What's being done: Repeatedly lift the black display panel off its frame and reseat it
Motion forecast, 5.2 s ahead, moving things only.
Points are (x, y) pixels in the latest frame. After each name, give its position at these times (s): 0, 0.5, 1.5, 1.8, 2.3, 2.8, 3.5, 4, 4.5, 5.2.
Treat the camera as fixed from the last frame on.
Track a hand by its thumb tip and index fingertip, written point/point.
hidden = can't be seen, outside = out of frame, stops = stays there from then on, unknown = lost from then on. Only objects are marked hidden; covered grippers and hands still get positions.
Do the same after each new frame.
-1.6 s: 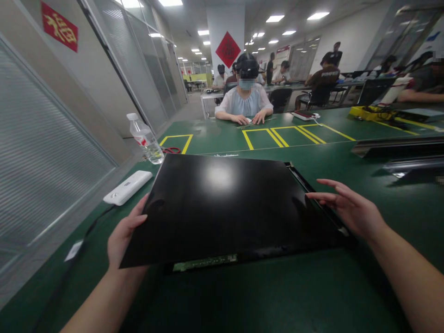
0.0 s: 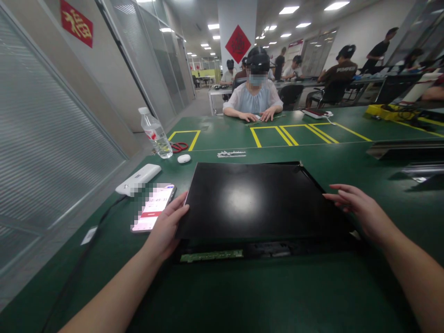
left hand: (193, 208)/(192, 191) (194, 209)/(193, 192) (192, 209)/(191, 195) (191, 209)/(191, 195) (191, 209)/(191, 194) (192, 208)/(193, 194) (196, 215)/(195, 203) (196, 214)/(194, 203) (196, 216)/(196, 205) (195, 217)/(197, 206)
right hand: (337, 190)/(329, 188) (329, 194)/(326, 190) (326, 196)/(323, 192) (325, 198)/(323, 195) (325, 200)/(323, 197) (327, 198)/(325, 196) (328, 198)/(326, 197) stops

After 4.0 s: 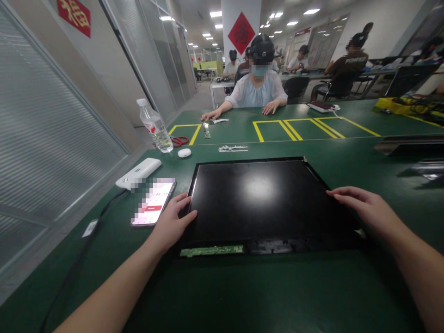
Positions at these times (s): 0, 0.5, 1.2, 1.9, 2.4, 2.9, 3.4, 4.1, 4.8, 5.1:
left hand: (196, 209)/(194, 198) (196, 210)/(196, 199) (195, 211)/(197, 200) (192, 210)/(191, 195) (187, 211)/(189, 204) (188, 205)/(194, 197) (192, 206)/(188, 192) (193, 204)/(187, 192) (200, 208)/(185, 190) (199, 206)/(198, 192)

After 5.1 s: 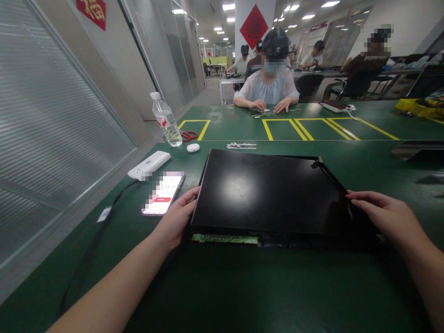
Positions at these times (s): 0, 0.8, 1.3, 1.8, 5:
left hand: (207, 200)/(206, 186) (211, 201)/(212, 192) (214, 201)/(213, 190) (209, 200)/(211, 182) (224, 254)/(233, 216)

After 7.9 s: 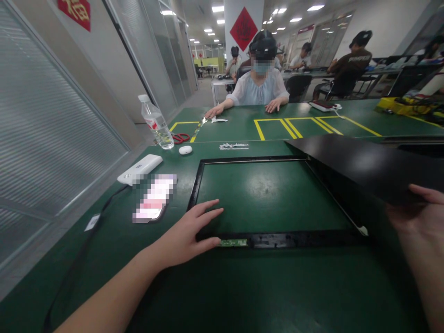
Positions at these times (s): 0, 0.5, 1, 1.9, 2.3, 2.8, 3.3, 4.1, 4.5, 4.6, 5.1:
black display panel: (368, 165) (310, 172) (277, 188) (254, 187) (258, 187) (260, 189) (260, 188) (261, 190) stops
left hand: (215, 240)/(223, 209) (177, 187)/(194, 181) (174, 195)/(184, 176) (175, 196)/(184, 177) (185, 199)/(193, 181) (189, 200)/(196, 183) (191, 201)/(196, 184) (193, 202)/(198, 186) (196, 209)/(200, 194) (197, 210)/(200, 195) (205, 206)/(202, 195)
right hand: (403, 190)/(419, 188) (405, 190)/(414, 192) (362, 193)/(365, 189) (350, 189)/(343, 181) (348, 187)/(345, 184) (347, 187)/(345, 185) (349, 187)/(346, 185) (345, 190)/(344, 187) (337, 192)/(336, 190) (335, 192)/(336, 191) (336, 195)/(334, 193)

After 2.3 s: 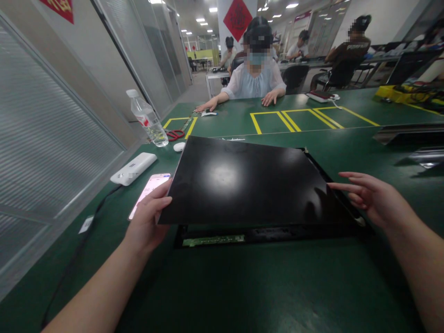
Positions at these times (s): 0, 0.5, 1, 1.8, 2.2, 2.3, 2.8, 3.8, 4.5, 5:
left hand: (177, 197)/(185, 178) (181, 198)/(189, 181) (183, 199)/(190, 181) (187, 200)/(192, 183) (190, 207)/(195, 191) (191, 208)/(195, 192) (199, 204)/(196, 193) (199, 206)/(196, 190) (199, 205)/(195, 188) (196, 202)/(193, 185)
right hand: (345, 179)/(342, 175) (344, 179)/(341, 177) (345, 178)/(343, 177) (342, 181)/(341, 179) (334, 184)/(333, 182) (332, 185)/(332, 183) (332, 187)/(331, 185) (332, 188)/(331, 186) (334, 187)/(331, 185) (336, 185)/(332, 184)

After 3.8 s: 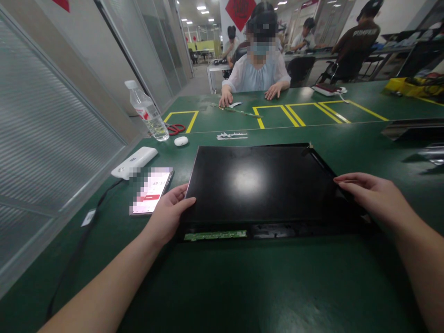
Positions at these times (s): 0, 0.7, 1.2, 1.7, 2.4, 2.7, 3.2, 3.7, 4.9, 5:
left hand: (202, 201)/(199, 185) (201, 200)/(198, 183) (199, 197)/(196, 180) (198, 200)/(196, 185) (200, 203)/(198, 189) (200, 203)/(197, 188) (202, 206)/(200, 191) (203, 228)/(211, 205) (198, 223)/(216, 219) (198, 224)/(215, 219)
right hand: (338, 185)/(336, 182) (340, 183)/(336, 181) (342, 182)/(337, 181) (342, 183)/(337, 182) (341, 184)/(339, 182) (342, 184)/(340, 182) (340, 184)/(340, 182) (341, 185)/(339, 184) (324, 193)/(317, 184) (325, 193)/(317, 184)

